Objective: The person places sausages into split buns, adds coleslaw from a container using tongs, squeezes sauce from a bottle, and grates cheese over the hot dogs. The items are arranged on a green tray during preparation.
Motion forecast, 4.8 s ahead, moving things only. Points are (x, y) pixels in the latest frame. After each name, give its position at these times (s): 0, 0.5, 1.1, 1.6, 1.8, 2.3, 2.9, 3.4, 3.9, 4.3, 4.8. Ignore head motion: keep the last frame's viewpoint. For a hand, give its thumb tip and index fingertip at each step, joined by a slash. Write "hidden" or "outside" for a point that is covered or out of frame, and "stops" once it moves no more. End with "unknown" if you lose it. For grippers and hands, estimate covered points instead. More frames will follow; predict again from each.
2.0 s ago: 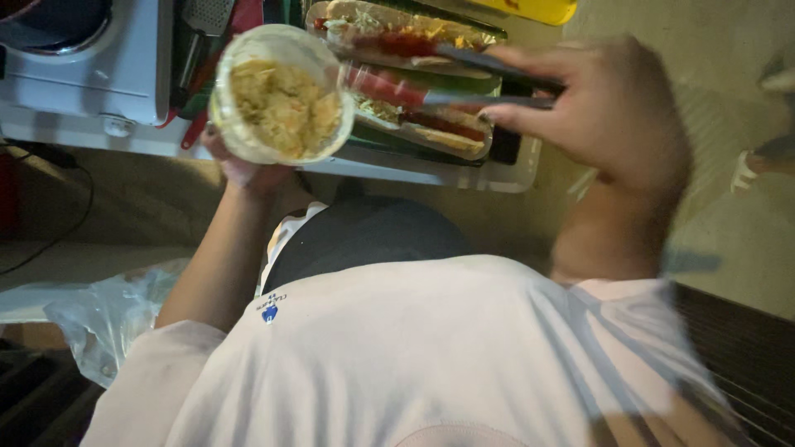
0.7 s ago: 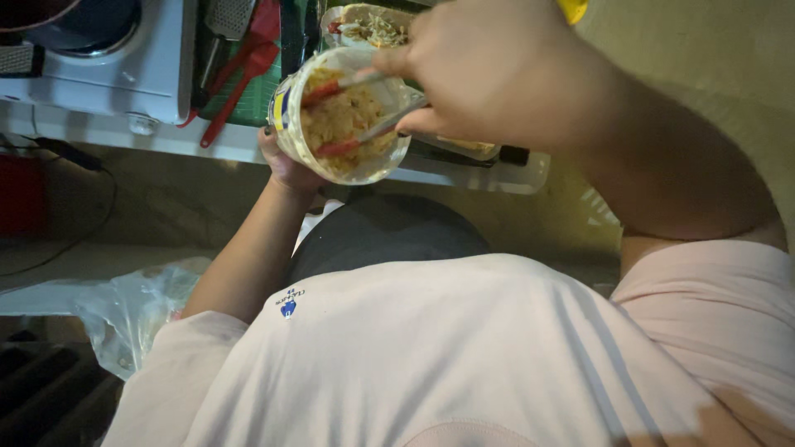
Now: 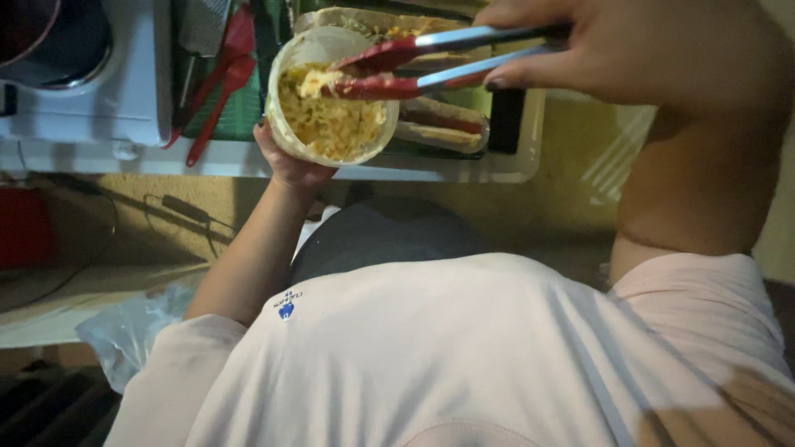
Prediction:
clear plastic jar of coleslaw: (332, 97) (306, 127) (281, 126) (282, 125) (282, 125) (280, 125) (277, 125) (277, 122) (281, 122) stops
red-tipped metal tongs: (441, 62) (498, 119) (480, 129) (514, 143) (521, 139) (521, 141) (493, 130) (491, 131) (495, 160) (500, 156) (494, 157)
left hand: (255, 126)/(311, 76) (245, 153)/(282, 100) (220, 160)/(259, 101) (218, 159)/(259, 101) (215, 151)/(259, 96) (213, 145)/(252, 97) (214, 145)/(256, 94) (216, 143)/(258, 90) (214, 146)/(253, 93) (215, 143)/(254, 91) (217, 141)/(260, 86)
right hand: (504, 84)/(501, 22) (535, 143)/(544, 113) (498, 151)/(504, 120) (533, 161)/(542, 137) (536, 161)/(548, 137) (539, 158)/(550, 136) (515, 149)/(523, 129) (512, 153)/(520, 128) (504, 183)/(517, 163) (511, 180)/(526, 160) (504, 184)/(521, 160)

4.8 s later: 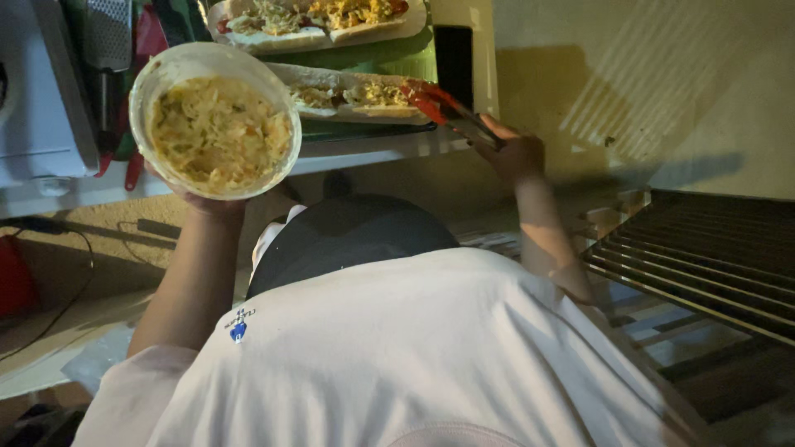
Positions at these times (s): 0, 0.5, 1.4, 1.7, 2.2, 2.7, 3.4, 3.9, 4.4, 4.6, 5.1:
clear plastic jar of coleslaw: (215, 120) (213, 122) hidden hidden hidden hidden hidden hidden hidden hidden (165, 47)
red-tipped metal tongs: (457, 117) (453, 118) (455, 124) (458, 124) (459, 89) (355, 154) (209, 130) (258, 110) (249, 89) hidden hidden
right hand: (473, 144)/(486, 115) (470, 152)/(484, 146) (469, 152)/(480, 134) (473, 152)/(483, 135) (483, 125)/(472, 121) (426, 180)/(378, 249) (257, 138)/(228, 187) (264, 138)/(283, 133) outside outside outside

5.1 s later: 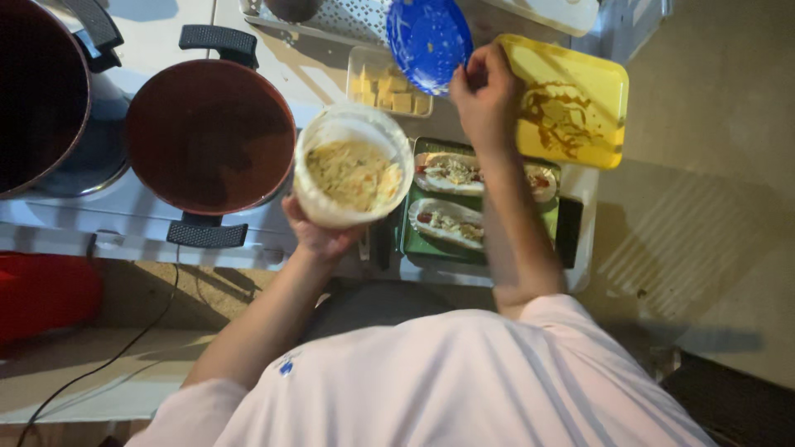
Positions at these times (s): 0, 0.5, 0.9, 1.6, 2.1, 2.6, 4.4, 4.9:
clear plastic jar of coleslaw: (353, 166) (380, 168) (378, 168) (386, 126) (381, 90) (359, 22) outside outside
round blue jar lid: (429, 41) (404, 170) (399, 160) (408, 118) (389, 56) outside outside outside
left hand: (287, 197)/(334, 150) (323, 179)/(386, 146) (334, 173)/(390, 136) (328, 147)/(384, 99) (327, 113)/(373, 62) (335, 94)/(358, 86) (256, 200)/(201, 130) outside
right hand: (452, 68)/(463, 65) (418, 231)/(419, 186) (382, 188)/(367, 111) (406, 182)/(355, 55) (379, 119)/outside (335, 43)/outside outside unknown

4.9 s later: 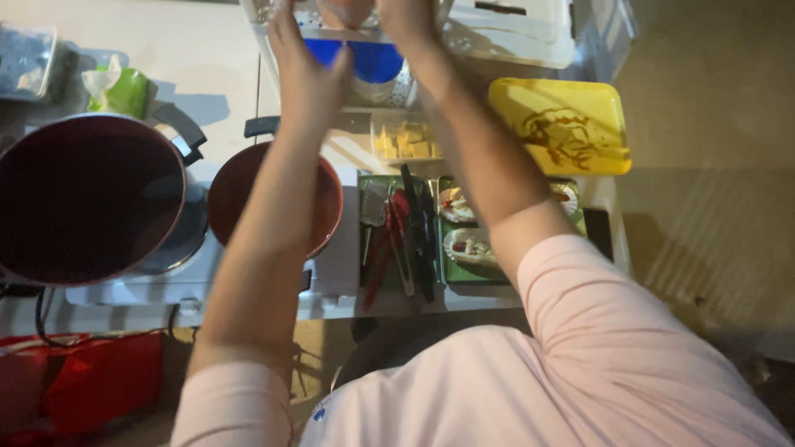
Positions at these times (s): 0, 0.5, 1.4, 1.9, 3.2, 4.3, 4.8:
orange sauce squeeze bottle: (347, 12) (447, 92) (596, 211) (540, 229) (521, 228) (527, 225) (539, 229)

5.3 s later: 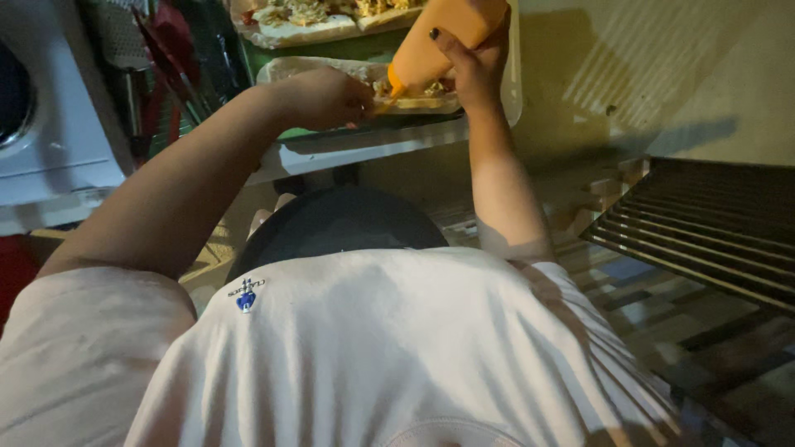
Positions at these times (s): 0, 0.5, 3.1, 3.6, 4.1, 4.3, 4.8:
orange sauce squeeze bottle: (445, 40) (482, 39) hidden hidden outside outside outside
left hand: (360, 111)/(366, 108) (390, 105)/(398, 102) (320, 62)/(322, 60) (341, 55)/(347, 50) (363, 54)/(375, 43) (368, 51)/(380, 40) (386, 24)/(396, 4)
right hand: (433, 22)/outside (476, 16)/outside unknown

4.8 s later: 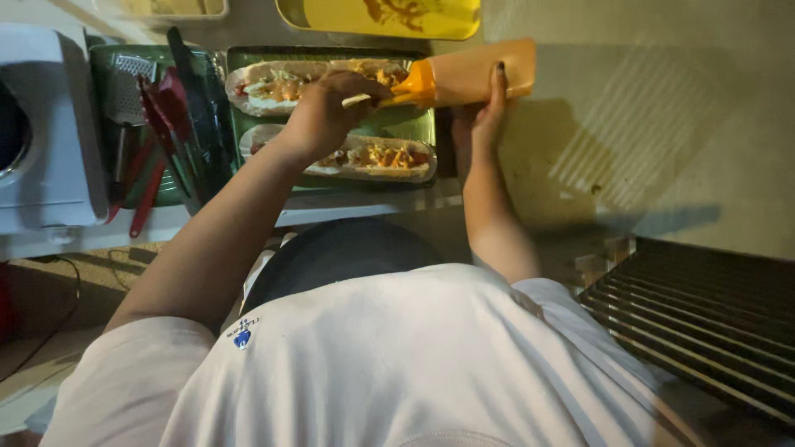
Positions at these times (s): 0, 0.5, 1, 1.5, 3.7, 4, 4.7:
orange sauce squeeze bottle: (470, 75) (386, 71) (299, 54) (237, 51) hidden outside outside
left hand: (371, 110)/(381, 95) (314, 134)/(324, 102) (249, 108)/(229, 24) (204, 135)/(182, 51) unknown
right hand: (506, 54)/(494, 41) (421, 55)/(393, 45) (332, 42)/(296, 28) (281, 51)/(234, 37) (359, 131)/(338, 119) (257, 74)/(251, 6) unknown

